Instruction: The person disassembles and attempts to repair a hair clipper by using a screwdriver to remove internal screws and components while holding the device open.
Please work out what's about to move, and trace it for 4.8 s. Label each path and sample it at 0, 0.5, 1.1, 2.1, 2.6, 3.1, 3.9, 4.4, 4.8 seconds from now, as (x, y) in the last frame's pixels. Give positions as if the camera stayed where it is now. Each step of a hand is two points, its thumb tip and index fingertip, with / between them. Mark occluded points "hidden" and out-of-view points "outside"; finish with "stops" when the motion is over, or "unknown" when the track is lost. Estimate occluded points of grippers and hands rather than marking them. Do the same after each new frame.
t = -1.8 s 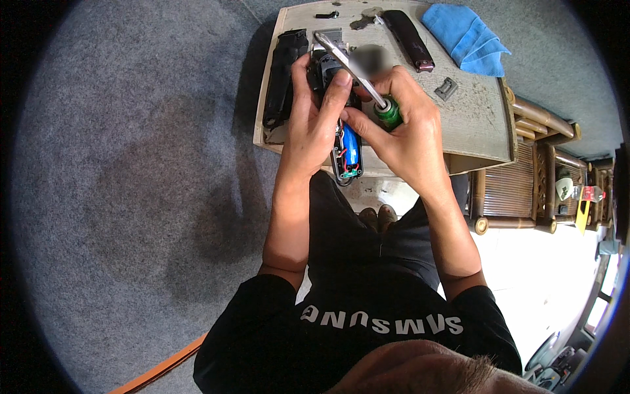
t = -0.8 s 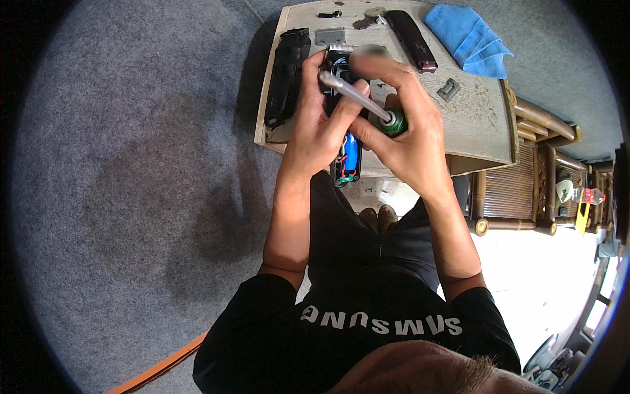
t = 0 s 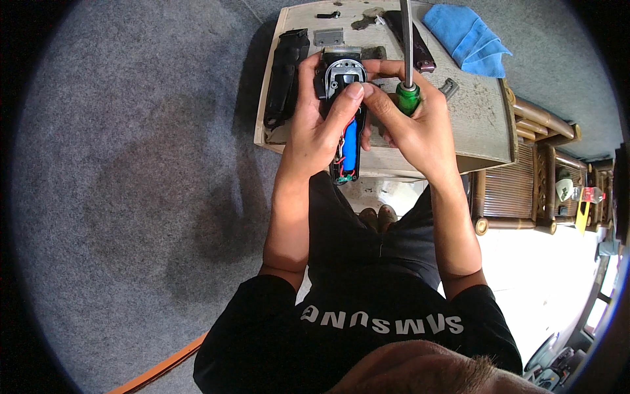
green-handled screwdriver: (408, 83) (408, 83) (408, 86) (409, 88) (405, 89) (400, 90) (397, 86) (408, 72) (450, 71)
left hand: (358, 89)/(341, 60) (343, 89)/(334, 56) (355, 98)/(333, 54) (348, 95)/(334, 60) (348, 91)/(338, 59) (304, 72)/(337, 64) (339, 102)/(326, 60) (363, 112)/(331, 57) (367, 101)/(338, 57)

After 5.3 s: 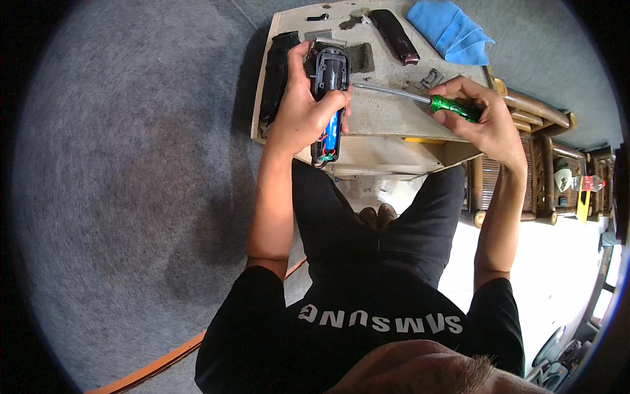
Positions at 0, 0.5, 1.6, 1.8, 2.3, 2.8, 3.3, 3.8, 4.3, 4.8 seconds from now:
left hand: (346, 94)/(320, 46) (350, 97)/(327, 51) (344, 100)/(328, 45) (344, 100)/(327, 47) (344, 100)/(329, 48) (342, 98)/(327, 47) (324, 85)/(321, 46) (317, 75)/(317, 48) stops
right hand: (440, 118)/(433, 97) (439, 121)/(434, 101) (447, 115)/(452, 86) (450, 114)/(458, 93) (443, 116)/(454, 92) (458, 115)/(462, 84) (472, 107)/(475, 94) (465, 109)/(473, 83) (457, 110)/(473, 90) (461, 110)/(476, 96)

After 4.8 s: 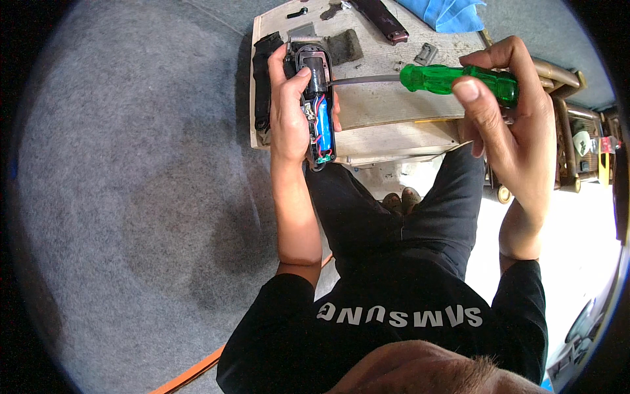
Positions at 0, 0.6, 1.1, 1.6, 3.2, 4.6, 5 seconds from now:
green-handled screwdriver: (412, 78) (415, 74) (413, 75) (412, 77) (413, 73) (410, 69) (406, 65)
right hand: (460, 85)/(475, 67) (452, 87)/(477, 54) (444, 90)/(471, 54) (444, 91)/(470, 61) (440, 90)/(477, 49) (435, 79)/(441, 53) (422, 80)/(442, 56)

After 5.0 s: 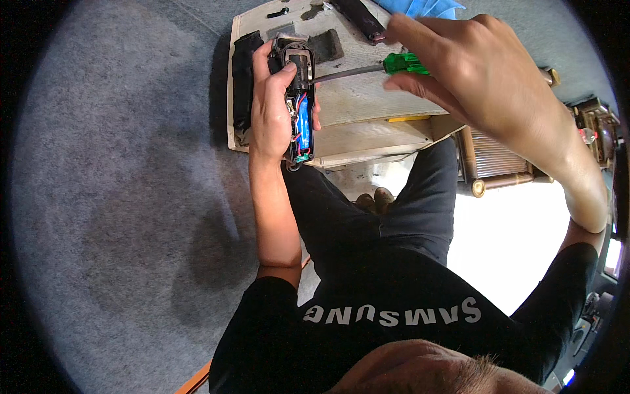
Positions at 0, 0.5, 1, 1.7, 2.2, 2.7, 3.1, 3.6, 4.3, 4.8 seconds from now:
green-handled screwdriver: (389, 65) (389, 67) (381, 45) (348, 55) (349, 50) (345, 45) (341, 49) (347, 51) (396, 66) (400, 87)
left hand: (288, 69)/(287, 45) (288, 68)/(287, 42) (276, 62)/(277, 47) (274, 64)/(277, 46) (278, 65)/(277, 45) (304, 74)/(284, 46) (298, 73)/(285, 45) (304, 74)/(298, 51) (306, 74)/(299, 54) (311, 75)/(299, 53)
right hand: (404, 79)/(424, 57) (385, 73)/(410, 55) (371, 58)/(381, 46) (344, 65)/(355, 57) (346, 58)/(353, 47) (310, 55)/(310, 57) (309, 59)/(311, 58) (313, 65)/(321, 66) (411, 78)/(395, 65) (430, 109)/(408, 85)

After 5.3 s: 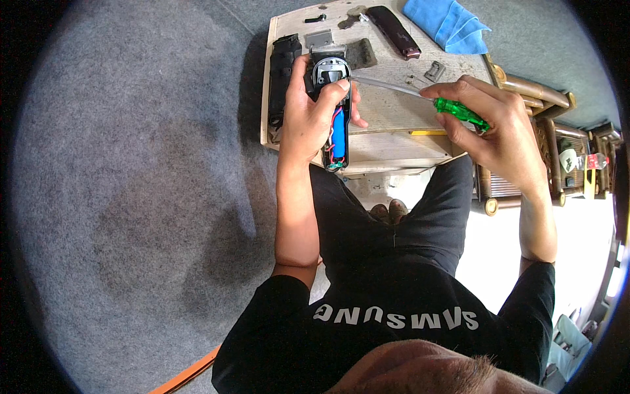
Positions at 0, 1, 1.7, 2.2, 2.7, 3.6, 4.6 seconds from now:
green-handled screwdriver: (427, 98) (428, 98) (424, 89) (420, 78) (418, 62) (422, 54) (426, 66)
right hand: (454, 118)/(431, 95) (454, 117)/(436, 98) (446, 109)/(433, 83) (434, 91)/(422, 64) (437, 84)/(427, 52) (473, 67)/(473, 33) (466, 83)/(484, 44)

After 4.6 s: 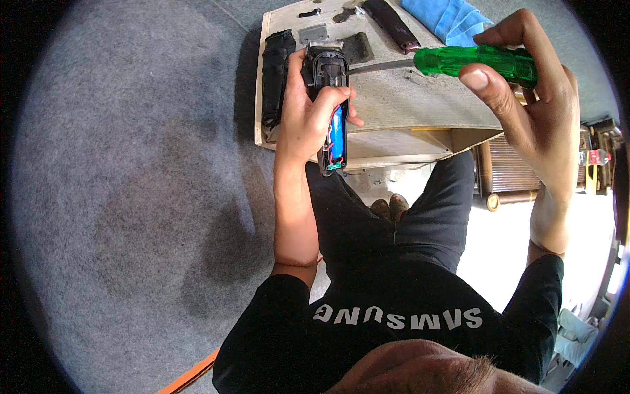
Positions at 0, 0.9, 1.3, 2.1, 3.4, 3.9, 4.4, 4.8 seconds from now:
green-handled screwdriver: (426, 61) (424, 64) (422, 60) (424, 69) (424, 68) (429, 66) (419, 81) (421, 68)
right hand: (470, 79)/(488, 38) (469, 85)/(488, 45) (468, 86)/(489, 47) (468, 93)/(485, 46) (459, 88)/(482, 46) (474, 90)/(457, 52) (436, 98)/(448, 82) (446, 88)/(423, 65)

